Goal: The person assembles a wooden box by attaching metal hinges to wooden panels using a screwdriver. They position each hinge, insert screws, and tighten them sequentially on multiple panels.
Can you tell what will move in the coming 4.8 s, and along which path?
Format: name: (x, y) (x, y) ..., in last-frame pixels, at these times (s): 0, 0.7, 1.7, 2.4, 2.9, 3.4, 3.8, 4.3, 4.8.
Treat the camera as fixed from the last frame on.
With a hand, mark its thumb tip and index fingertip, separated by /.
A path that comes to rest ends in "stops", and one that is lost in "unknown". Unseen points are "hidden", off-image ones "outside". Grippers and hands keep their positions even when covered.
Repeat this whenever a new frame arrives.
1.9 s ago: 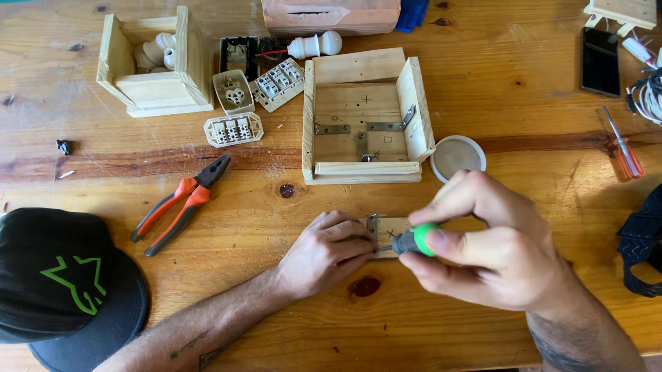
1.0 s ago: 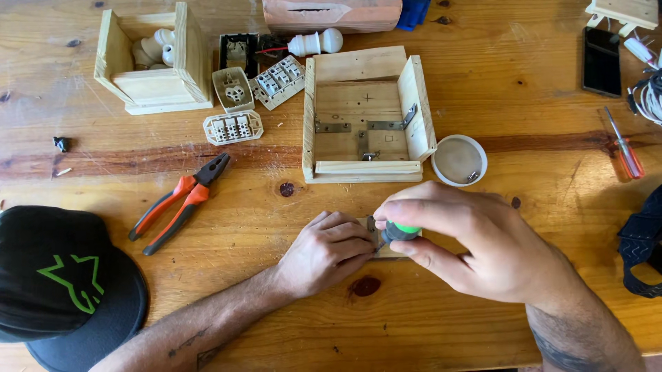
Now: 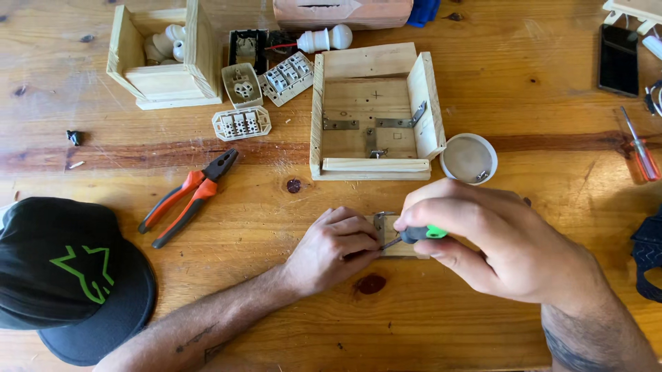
green and grey handled screwdriver: (412, 235) (411, 242) (422, 242) (417, 247) (413, 248) (417, 247) (581, 216) (476, 160) (501, 155)
small wooden panel with metal bracket and X mark: (388, 235) (387, 235) (389, 235) (388, 234) (385, 235) (387, 235) (386, 236) (365, 210) (257, 92)
left hand: (382, 253)/(379, 248) (381, 252)/(378, 248) (379, 251)/(378, 249) (379, 253)/(375, 250) (378, 253)/(373, 248) (379, 252)/(383, 245) (378, 269)/(370, 213) (353, 257)/(315, 178) (251, 155)/(208, 88)
right hand: (420, 246)/(409, 216) (442, 254)/(426, 228) (418, 262)/(438, 223) (418, 267)/(411, 232) (435, 264)/(404, 228) (396, 274)/(414, 219) (659, 235)/(632, 195) (404, 154)/(414, 132) (385, 168)/(385, 153)

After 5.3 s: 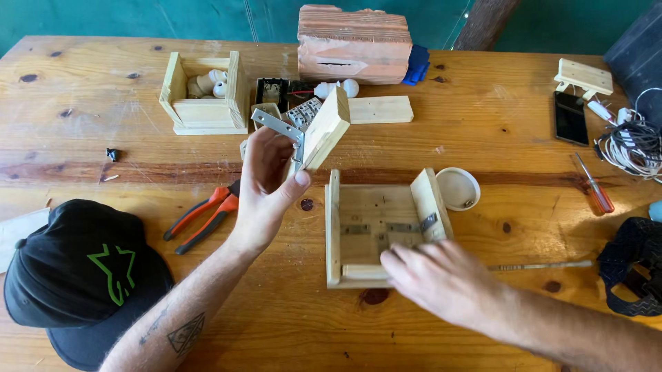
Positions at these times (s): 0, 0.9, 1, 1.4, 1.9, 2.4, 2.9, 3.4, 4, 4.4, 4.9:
green and grey handled screwdriver: (502, 268) (448, 192) (463, 167) (479, 197) (475, 205) (482, 211) (473, 212) (492, 202) (495, 202) (495, 202) (511, 205)
small wooden panel with metal bracket and X mark: (324, 130) (414, 162) (422, 134) (380, 175) (382, 180) (388, 185) stops
shallow wooden box with metal brackets: (385, 229) (396, 237) (396, 237) (398, 230) (390, 234) stops
left hand: (305, 177)/(285, 130) (375, 197)/(379, 168) (384, 195)/(380, 144) (382, 271)/(379, 265) (353, 251)/(350, 245) (356, 255)/(351, 245) (376, 253)/(362, 249) (374, 259)/(376, 241) (373, 261)/(376, 238) stops
right hand: (396, 274)/(393, 258) (401, 207)/(418, 178) (423, 176)/(423, 148) (402, 180)/(392, 159) (399, 185)/(394, 169) (409, 188)/(398, 173) (391, 195)/(387, 179) (409, 200)/(422, 188) (410, 200)/(424, 189) (410, 202)/(418, 187) (417, 209)/(428, 183)

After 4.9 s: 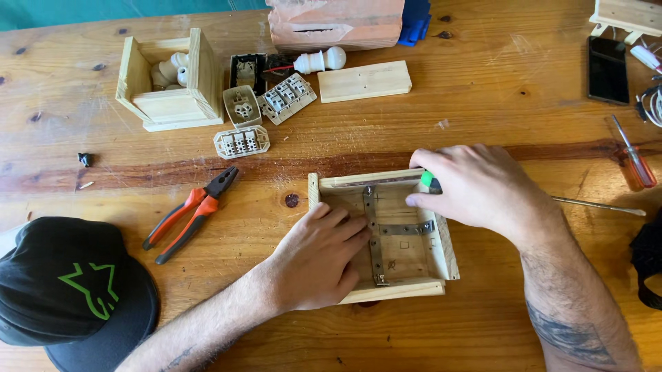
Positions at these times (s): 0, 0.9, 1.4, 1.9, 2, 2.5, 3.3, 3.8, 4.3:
green and grey handled screwdriver: (522, 194) (525, 193) (578, 185) (566, 185) (556, 192) (465, 204) (458, 216) (458, 214) (466, 219)
left hand: (358, 269)/(366, 234) (357, 269)/(364, 235) (357, 266)/(366, 233) (356, 268)/(362, 237) (357, 268)/(361, 238) (353, 269)/(363, 242) stops
right hand: (411, 202)/(424, 170) (415, 190)/(425, 173) (473, 181)/(486, 181) (474, 168)/(481, 162) (465, 159)/(464, 150) (386, 206)/(378, 203) (389, 206)/(371, 201) (384, 206)/(367, 200) (584, 203)/(527, 236)

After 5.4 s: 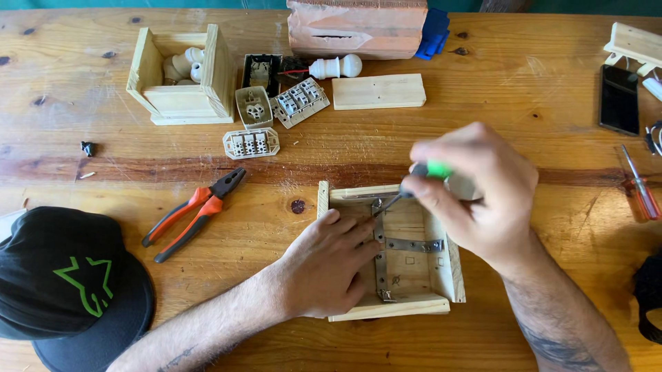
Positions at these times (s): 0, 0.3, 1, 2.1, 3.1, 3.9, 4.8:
green and grey handled screwdriver: (413, 181) (396, 196) (424, 177) (427, 180) (415, 189) (405, 203) (410, 201)
right hand: (407, 180)/(419, 160) (396, 198)/(411, 178) (445, 161)/(467, 153) (438, 175)/(467, 152) (437, 181)/(449, 181) (429, 202)/(435, 197) (437, 195)/(442, 193)

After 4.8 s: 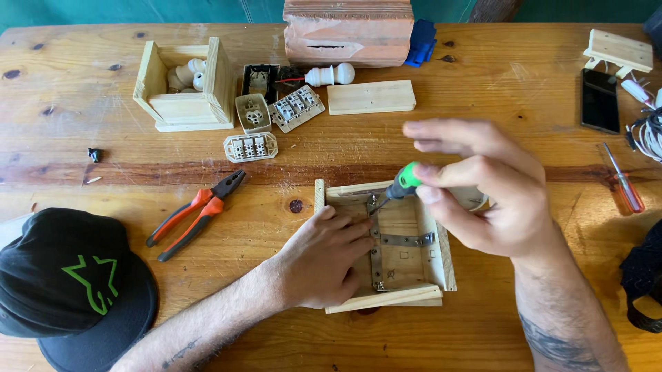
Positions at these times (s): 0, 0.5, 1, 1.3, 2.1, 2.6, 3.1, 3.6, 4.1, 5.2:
green and grey handled screwdriver: (397, 189) (400, 187) (397, 198) (395, 198) (389, 200) (401, 196) (398, 190) (629, 177) (577, 213) (555, 197)
right hand: (421, 182)/(425, 180) (400, 190)/(422, 176) (400, 211)/(421, 194) (398, 207)/(416, 194) (400, 202)/(416, 201) (401, 199)/(421, 189) (389, 199)/(413, 169) (605, 160)/(589, 146) (480, 201)/(474, 202) (469, 182)/(465, 174)

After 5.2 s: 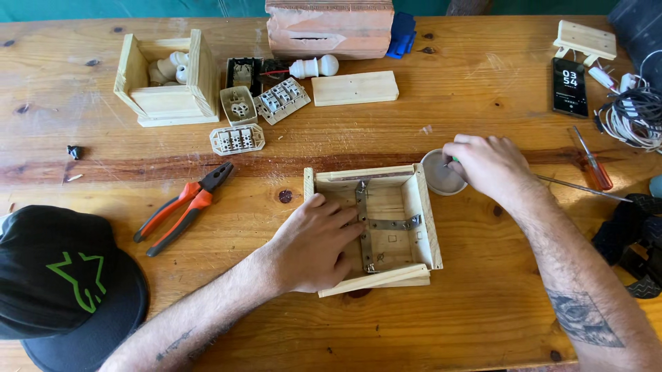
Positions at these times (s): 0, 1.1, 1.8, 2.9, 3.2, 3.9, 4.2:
green and grey handled screwdriver: (533, 177) (452, 204) (450, 211) (411, 193) (411, 186) (411, 182) (399, 185)
right hand: (453, 167)/(449, 160) (385, 206)/(380, 210) (385, 209)/(370, 210) (392, 193)/(420, 171) (389, 183)/(421, 164) (389, 181)/(415, 152) (401, 190)/(400, 136)

